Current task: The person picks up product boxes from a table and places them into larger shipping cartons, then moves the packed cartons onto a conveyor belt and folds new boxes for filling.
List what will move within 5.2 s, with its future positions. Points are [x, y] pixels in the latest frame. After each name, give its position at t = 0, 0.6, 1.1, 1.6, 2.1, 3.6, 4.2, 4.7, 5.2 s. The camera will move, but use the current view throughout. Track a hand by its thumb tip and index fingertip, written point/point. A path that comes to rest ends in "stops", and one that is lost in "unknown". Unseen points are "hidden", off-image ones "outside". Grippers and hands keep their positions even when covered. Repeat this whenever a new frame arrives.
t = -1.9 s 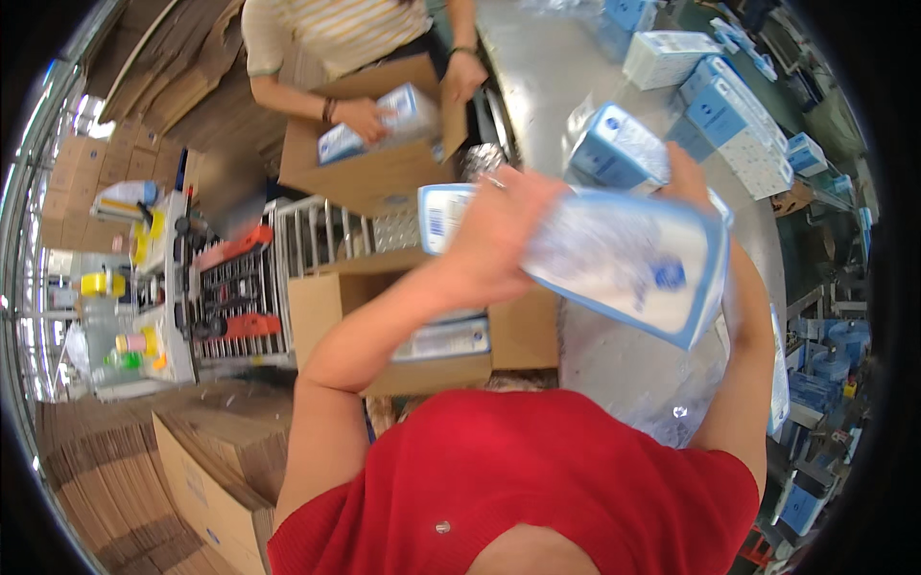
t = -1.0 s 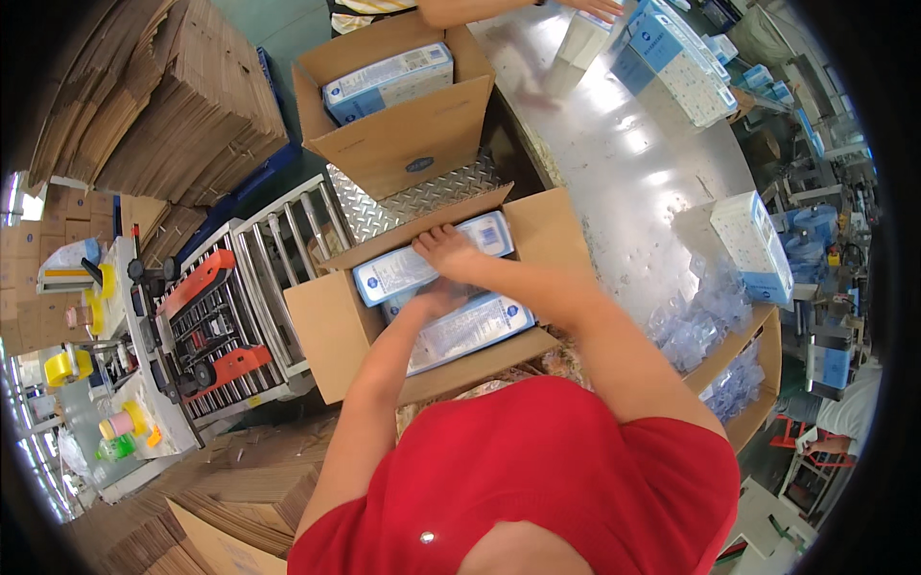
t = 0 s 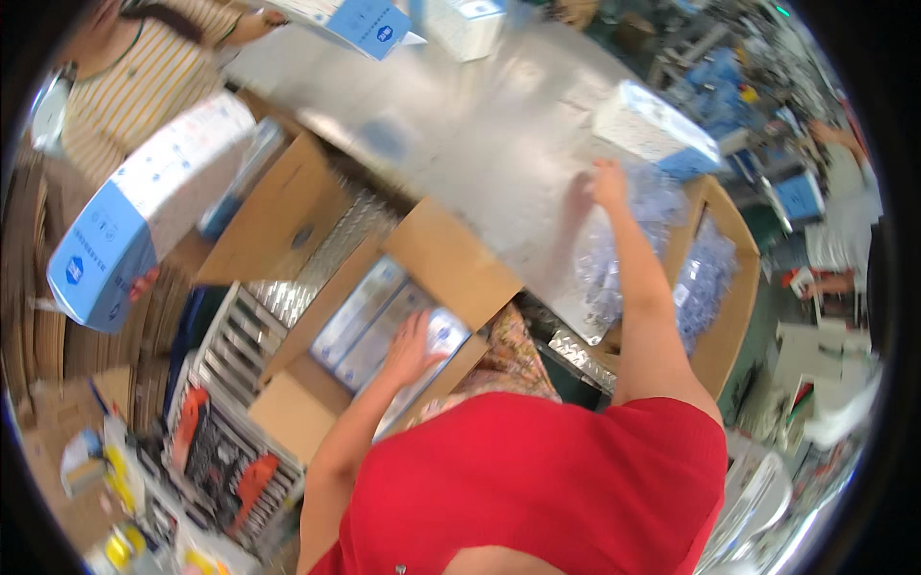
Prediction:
blue and white tissue pack: [426, 359] [393, 352] [377, 350] [363, 338] [406, 363] stops
blue and white tissue pack: hidden [442, 43] [442, 43] [442, 43] [425, 16] [406, 189] [341, 351] [357, 328] hidden
blue and white tissue pack: hidden hidden hidden hidden outside [493, 73] [405, 129] [351, 229] [310, 382]
left hand: [444, 354]/[427, 311] [405, 372]/[398, 321] [373, 363]/[352, 311] [350, 350]/[336, 304] [406, 363]/[397, 326] [372, 277]/[303, 213] [347, 359]/[333, 319] [372, 327]/[360, 295] [382, 341]/[367, 327]
right hand: [597, 179]/[595, 168] [442, 207]/[435, 202] [386, 239]/[380, 235] [469, 147]/[461, 146] [443, 26]/[460, 6] [524, 81]/[515, 74] [496, 122]/[475, 118] [454, 204]/[428, 213] [411, 280]/[359, 277]

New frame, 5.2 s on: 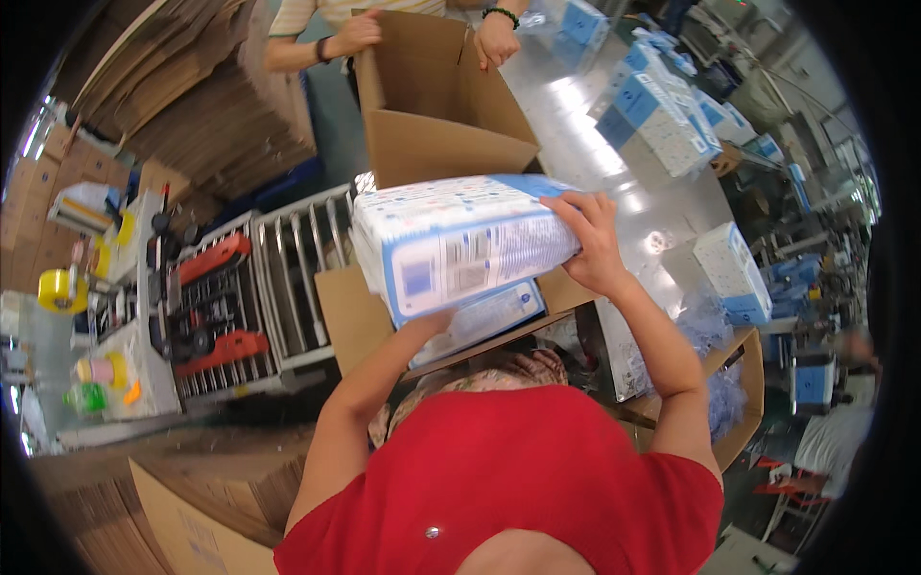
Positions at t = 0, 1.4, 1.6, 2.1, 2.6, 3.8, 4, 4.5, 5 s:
brown cardboard shipping carton: [453, 305] [461, 285] [459, 284] [443, 287] [287, 269] [180, 330] [180, 330] [180, 330] hidden
brown cardboard shipping carton: [194, 532] [194, 532] [194, 532] [194, 532] [194, 532] [194, 532] outside outside hidden
blue and white tissue pack: [468, 244] [472, 282] [472, 282] hidden hidden hidden hidden hidden hidden
left hand: [455, 302]/[451, 284] [447, 365]/[445, 339] [411, 316]/[367, 286] [401, 277]/[376, 261] [265, 255]/[254, 240] [245, 473]/[209, 482] [316, 560]/[281, 567] [351, 548]/[325, 547] outside
right hand: [563, 240]/[545, 207] [494, 287]/[489, 267] [491, 199]/[489, 185] [513, 256]/[526, 227] [365, 247]/[387, 219] [366, 236]/[366, 237] [392, 226]/[393, 229] [368, 207]/[362, 208] [301, 395]/[207, 403]

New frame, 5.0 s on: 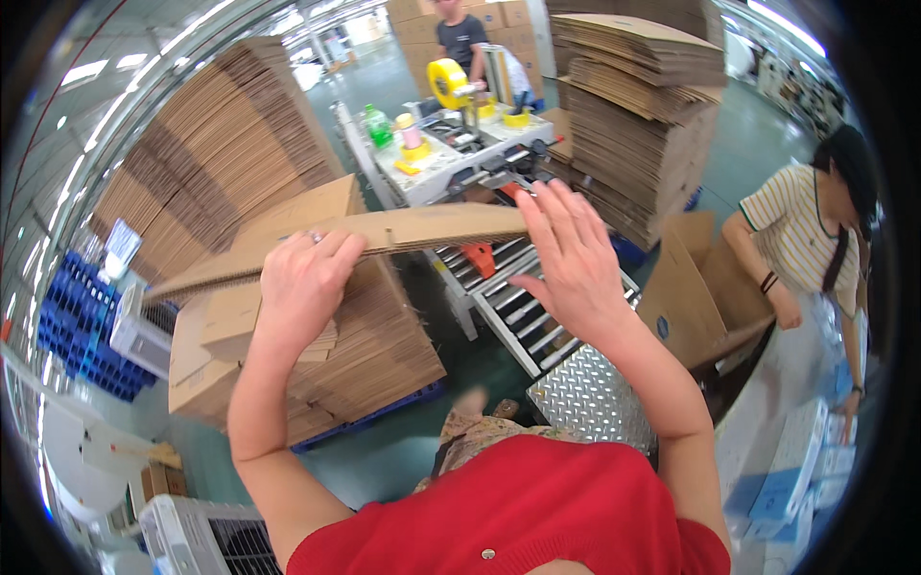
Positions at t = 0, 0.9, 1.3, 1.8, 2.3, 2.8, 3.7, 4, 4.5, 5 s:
brown cardboard shipping carton: [360, 237] [643, 343] [644, 333] [607, 333] [604, 340] [620, 421] [619, 384] [612, 391] [586, 395] [586, 395]
blue and white tissue pack: hidden [791, 517] [791, 517] [791, 517] [791, 517] [791, 517] [791, 517] [791, 517] [792, 543] [770, 502]
left hand: [341, 258]/[354, 248] [620, 267]/[579, 242] [558, 261]/[588, 246] [546, 356]/[555, 350] [588, 342]/[605, 333] [550, 347]/[543, 360] [558, 321]/[569, 300] [541, 299]/[548, 297] [575, 298]/[591, 254] [726, 485]/[771, 468]
right hand: [528, 267]/[527, 199] [674, 374]/[706, 375] [721, 392]/[722, 400] [576, 345]/[583, 314] [634, 310]/[656, 316] [693, 463]/[699, 469] [678, 429]/[709, 421] [682, 455]/[694, 459] [777, 516]/[791, 503] [795, 470]/[809, 459]

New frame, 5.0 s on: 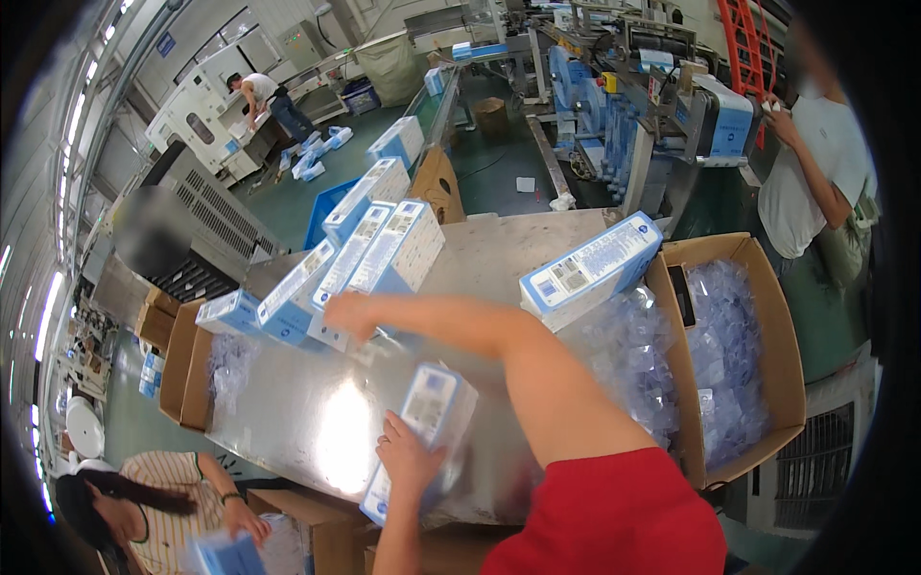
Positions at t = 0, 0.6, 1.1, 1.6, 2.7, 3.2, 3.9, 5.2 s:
blue and white tissue pack: [420, 438] [441, 470] outside outside [508, 574] [508, 574] [508, 574] hidden
blue and white tissue pack: [396, 259] [390, 302] [433, 391] outside outside stops
blue and white tissue pack: hidden hidden [371, 304] [371, 304] [387, 288] [390, 404] [415, 540] outside
blue and white tissue pack: hidden hidden [325, 311] [325, 311] [325, 311] [325, 311] [409, 357] [461, 572]
left hand: [439, 450]/[385, 414] [462, 465]/[435, 438] outside outside/[474, 569] [426, 563]/[395, 547] [407, 441]/[363, 413] outside/[344, 566] [521, 567]/[488, 558]
right hand: [361, 342]/[340, 326] [388, 325]/[358, 305] [431, 409]/[379, 383] outside [415, 289]/[388, 253] [389, 385]/[360, 366] [430, 341]/[394, 313] [463, 557]/[453, 557]

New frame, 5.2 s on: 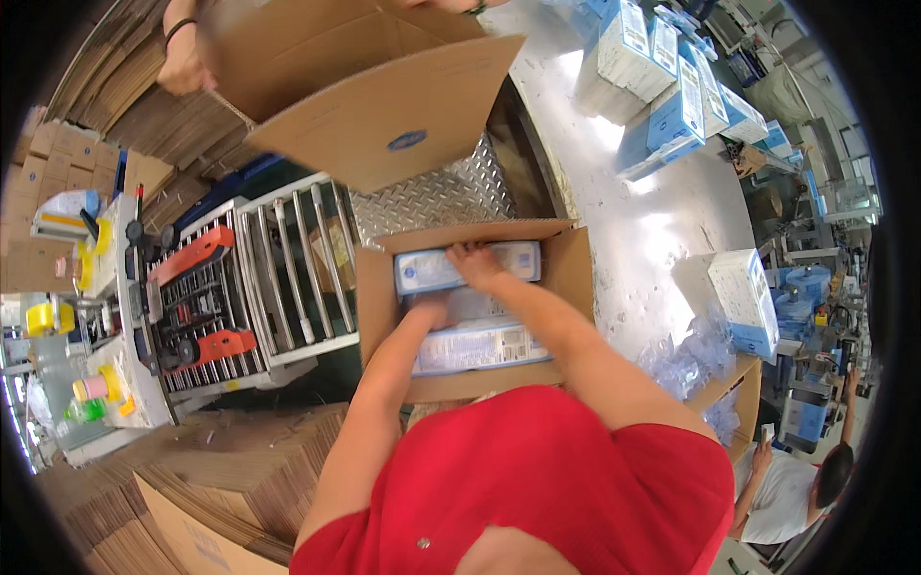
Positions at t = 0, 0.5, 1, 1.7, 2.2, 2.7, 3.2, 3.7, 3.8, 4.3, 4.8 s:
brown cardboard shipping carton: [472, 309] [472, 309] [472, 309] [472, 309] [472, 309] [472, 309] [472, 309] [472, 309] [472, 309] [472, 309] [435, 301]
blue and white tissue pack: [468, 266] [401, 265] [424, 255] [418, 263] [418, 263] [418, 263] [418, 263] [418, 263] [418, 263] hidden hidden
blue and white tissue pack: hidden hidden hidden [664, 86] [641, 175] [632, 190] [606, 177] [238, 301] [228, 312] [276, 280] [424, 249]
blue and white tissue pack: hidden hidden hidden [709, 138] [709, 138] [666, 148] [660, 100] [579, 141] [538, 165] [500, 289] [435, 321]
left hand: [459, 327]/[446, 290] [398, 283]/[387, 259] [426, 273]/[421, 257] [494, 234]/[493, 203] [627, 195]/[655, 167] [625, 204]/[646, 166] [571, 194]/[592, 139] [214, 343]/[231, 306] [208, 351]/[222, 317] [295, 354]/[275, 304] [422, 260]/[447, 238]
right hand: [461, 262]/[454, 252] [455, 248]/[453, 239] [673, 321]/[672, 306] [649, 112]/[684, 97] [686, 171]/[692, 136] [650, 170]/[653, 122] [687, 155]/[701, 117] [641, 139]/[597, 111] [591, 162]/[566, 137] [455, 313]/[432, 278] [513, 276]/[503, 241]

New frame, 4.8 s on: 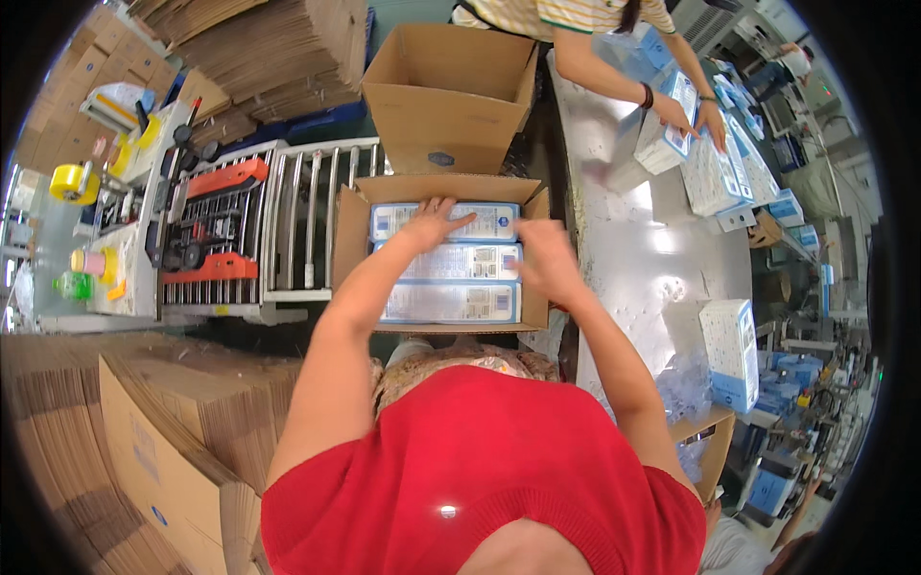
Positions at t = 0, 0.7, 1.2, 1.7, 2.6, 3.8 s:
brown cardboard shipping carton: [443, 256] [435, 256] [411, 248] [268, 182] [170, 237] [170, 237]
brown cardboard shipping carton: [161, 467] [161, 467] [161, 467] [161, 467] [161, 467] [190, 472]
left hand: [441, 231]/[469, 218] [399, 270]/[389, 225] [396, 228]/[382, 204] [281, 171]/[264, 152] [216, 264]/[192, 258] [255, 530]/[233, 517]
right hand: [518, 261]/[519, 226] [481, 203]/[492, 177] [508, 241]/[534, 221] [357, 168]/[388, 141] [332, 187]/[336, 187] [315, 227]/[288, 199]

